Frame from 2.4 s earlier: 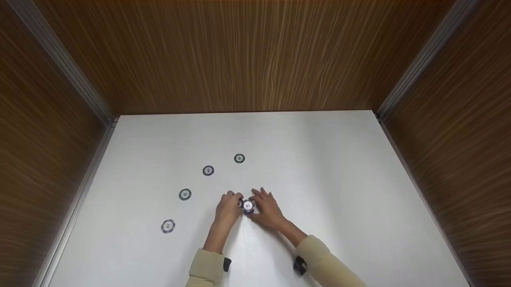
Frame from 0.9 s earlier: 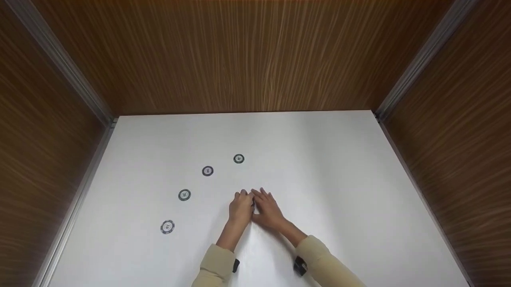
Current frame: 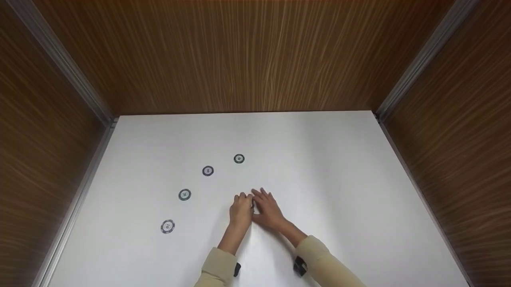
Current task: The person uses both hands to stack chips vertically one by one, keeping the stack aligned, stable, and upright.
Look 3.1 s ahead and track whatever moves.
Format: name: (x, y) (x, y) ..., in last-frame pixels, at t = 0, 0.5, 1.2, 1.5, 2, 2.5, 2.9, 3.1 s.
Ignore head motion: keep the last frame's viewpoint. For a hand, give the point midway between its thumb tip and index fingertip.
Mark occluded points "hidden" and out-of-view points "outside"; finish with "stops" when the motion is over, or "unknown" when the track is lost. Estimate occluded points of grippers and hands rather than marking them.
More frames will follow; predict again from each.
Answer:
left hand: (256, 201) (256, 201) (255, 201) (253, 202) (254, 203) (252, 204) (239, 202) (226, 200)

